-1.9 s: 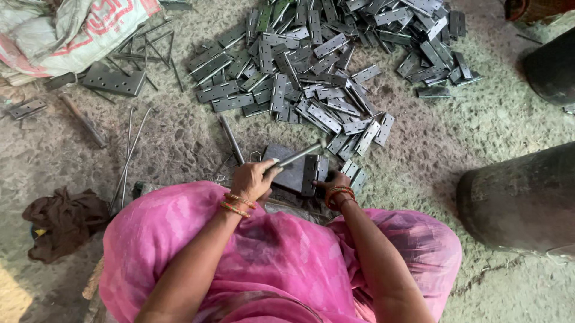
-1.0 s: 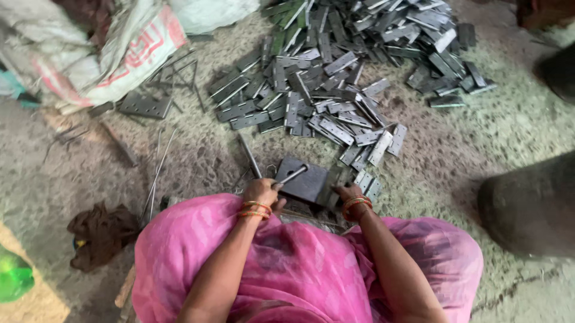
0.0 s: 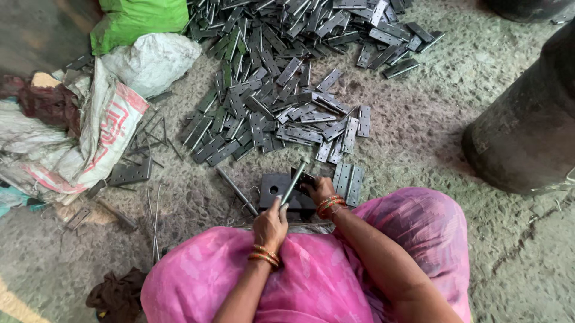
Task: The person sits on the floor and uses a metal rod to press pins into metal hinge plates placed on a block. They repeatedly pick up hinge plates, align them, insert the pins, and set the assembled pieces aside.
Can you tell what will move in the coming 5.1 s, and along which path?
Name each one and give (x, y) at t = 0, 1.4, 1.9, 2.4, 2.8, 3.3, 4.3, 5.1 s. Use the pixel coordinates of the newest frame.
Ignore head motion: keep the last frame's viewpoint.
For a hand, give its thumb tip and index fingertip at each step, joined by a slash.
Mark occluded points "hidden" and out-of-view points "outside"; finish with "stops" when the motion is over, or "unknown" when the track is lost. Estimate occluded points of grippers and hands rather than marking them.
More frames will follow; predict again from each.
long steel bolt with round head: (292, 184) (36, 154) (269, 178) (241, 166) (264, 173) (284, 183) (222, 190) (222, 190)
dark steel hinge: (305, 180) (303, 183) (305, 185) (302, 181) (305, 181) (308, 187) (348, 201) (346, 197)
left hand: (286, 201)/(281, 193) (148, 174)/(143, 160) (262, 189)/(262, 190) (244, 195)/(241, 184) (262, 194)/(259, 194) (279, 202)/(274, 202) (232, 216)/(230, 218) (237, 198)/(235, 198)
right hand: (303, 182)/(305, 180) (303, 185)/(309, 183) (305, 188)/(307, 185) (304, 186)/(310, 186) (306, 187)/(312, 186) (307, 189)/(314, 188) (339, 185)/(362, 167) (325, 183)/(345, 165)

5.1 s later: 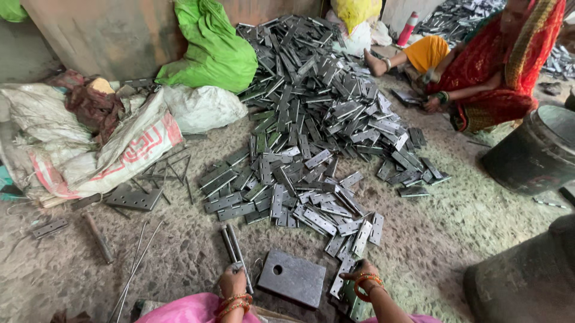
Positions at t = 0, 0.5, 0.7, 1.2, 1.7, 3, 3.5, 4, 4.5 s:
dark steel hinge: (356, 296) (335, 273) (336, 274) (341, 274) (346, 268) hidden hidden hidden hidden
open grey steel hinge: (344, 278) (341, 274) (339, 272) (336, 268) (335, 263) hidden hidden hidden hidden
left hand: (243, 265)/(240, 264) (244, 258)/(242, 257) (245, 258)/(242, 257) (253, 259)/(253, 260) (256, 257)/(252, 260) (251, 268)/(250, 264) (311, 277)/(310, 269) (365, 246)/(362, 235) (350, 236)/(343, 231)
right hand: (339, 274)/(359, 261) (336, 274)/(349, 263) (336, 271)/(357, 265) (344, 263)/(355, 257) (346, 265)/(355, 260) (385, 239)/(387, 231) (383, 239)/(381, 234) (415, 226)/(413, 219) (385, 208)/(382, 202)

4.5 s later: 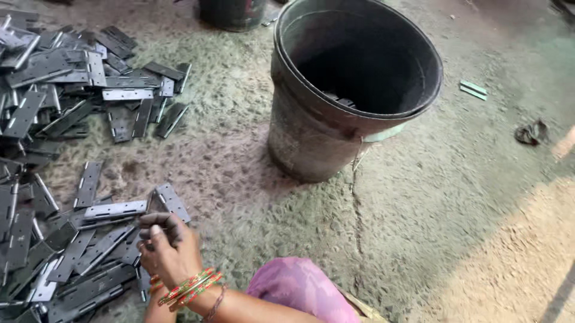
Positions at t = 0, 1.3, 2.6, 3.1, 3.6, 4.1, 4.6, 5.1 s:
shiny steel hinge: hidden hidden hidden (131, 305) (128, 322) outside outside outside
left hand: (177, 233)/(166, 232) (112, 268)/(107, 271) unknown
right hand: (155, 228)/(146, 222) (138, 243)/(131, 235) (136, 308)/(150, 284) outside/(147, 295) outside/(144, 311) outside/(139, 322) outside outside/(155, 317)

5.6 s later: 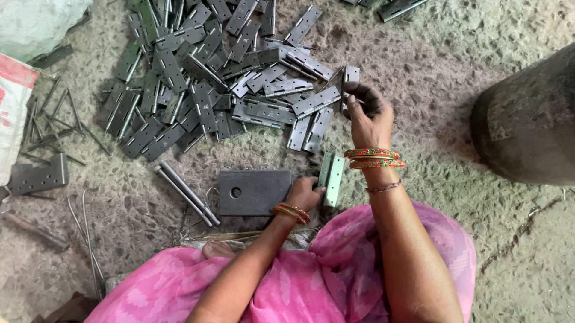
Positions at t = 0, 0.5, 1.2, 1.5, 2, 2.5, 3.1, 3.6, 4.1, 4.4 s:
shiny steel hinge: (331, 179) (320, 171) stops
grey steel hinge with holes: (318, 129) (318, 129) (317, 116) (318, 127) (270, 143) (232, 176) (231, 173) (245, 179) (259, 179) (269, 190)
left hand: (324, 188)/(318, 179) (314, 137)/(310, 124) (306, 132)/(303, 126) (318, 130)/(312, 133) (273, 147)/(265, 135) (230, 183)/(228, 163) (238, 178)/(228, 163) (243, 186)/(242, 167) (265, 180)/(257, 168) (274, 190)/(265, 174)
right hand: (350, 96)/(346, 87) (352, 89)/(348, 78) (349, 91)/(345, 82) (353, 92)/(349, 82) (343, 94)/(336, 86) (329, 112)/(321, 106) (293, 145)/(283, 141) (290, 159)/(285, 153) (269, 172)/(274, 168) (277, 166)/(276, 165)

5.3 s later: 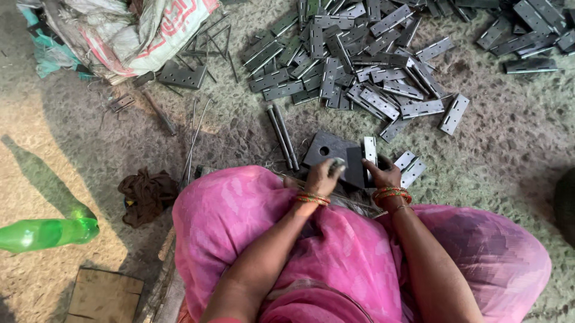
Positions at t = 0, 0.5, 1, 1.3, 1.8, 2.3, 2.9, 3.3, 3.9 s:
long steel bolt with round head: (279, 138) (279, 138) (272, 128) (273, 125) (267, 68) (327, 144) (327, 142) (338, 126) (339, 136)
grey steel hinge with holes: (363, 160) (357, 158) (351, 158) (349, 156) (345, 153) (341, 158) (339, 155) (354, 155) (364, 163)
left hand: (341, 166)/(338, 162) (279, 153)/(274, 151) (279, 153)/(273, 152) (273, 138)/(276, 147) (280, 120)/(275, 106) (310, 160)/(305, 156) (308, 161)/(302, 161) (317, 149)/(309, 149) (320, 155)/(312, 154)
right hand: (364, 160)/(372, 156) (358, 168)/(364, 154) (354, 165)/(357, 155) (352, 164)/(356, 154) (348, 160)/(352, 155) (348, 160)/(350, 159) (347, 160)/(353, 156) (361, 164)/(375, 154) (366, 171)/(383, 175)

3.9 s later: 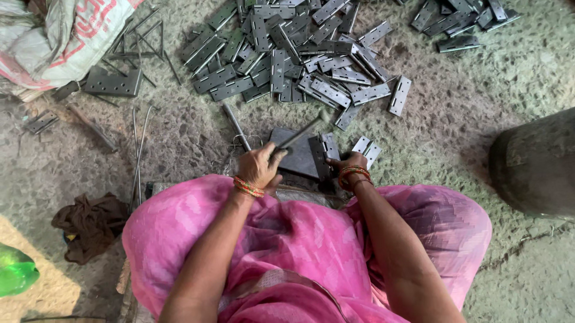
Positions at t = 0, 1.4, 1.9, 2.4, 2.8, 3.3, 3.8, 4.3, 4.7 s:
long steel bolt with round head: (297, 135) (289, 150) (278, 147) (279, 137) (246, 74) (322, 136) (333, 139) (302, 89) (320, 140)
left hand: (282, 155)/(273, 155) (277, 160)/(269, 163) (268, 159)/(257, 164) (271, 148)/(261, 155) (276, 138)/(272, 120) (306, 150)/(301, 146) (314, 160)/(310, 146) (293, 142)/(289, 129) (306, 161)/(302, 153)
right hand: (328, 163)/(344, 164) (332, 157)/(343, 152) (336, 147)/(339, 138) (331, 142)/(336, 133) (329, 147)/(331, 139) (330, 144)/(331, 138) (329, 147)/(329, 140) (327, 147)/(328, 138) (325, 149)/(324, 142)

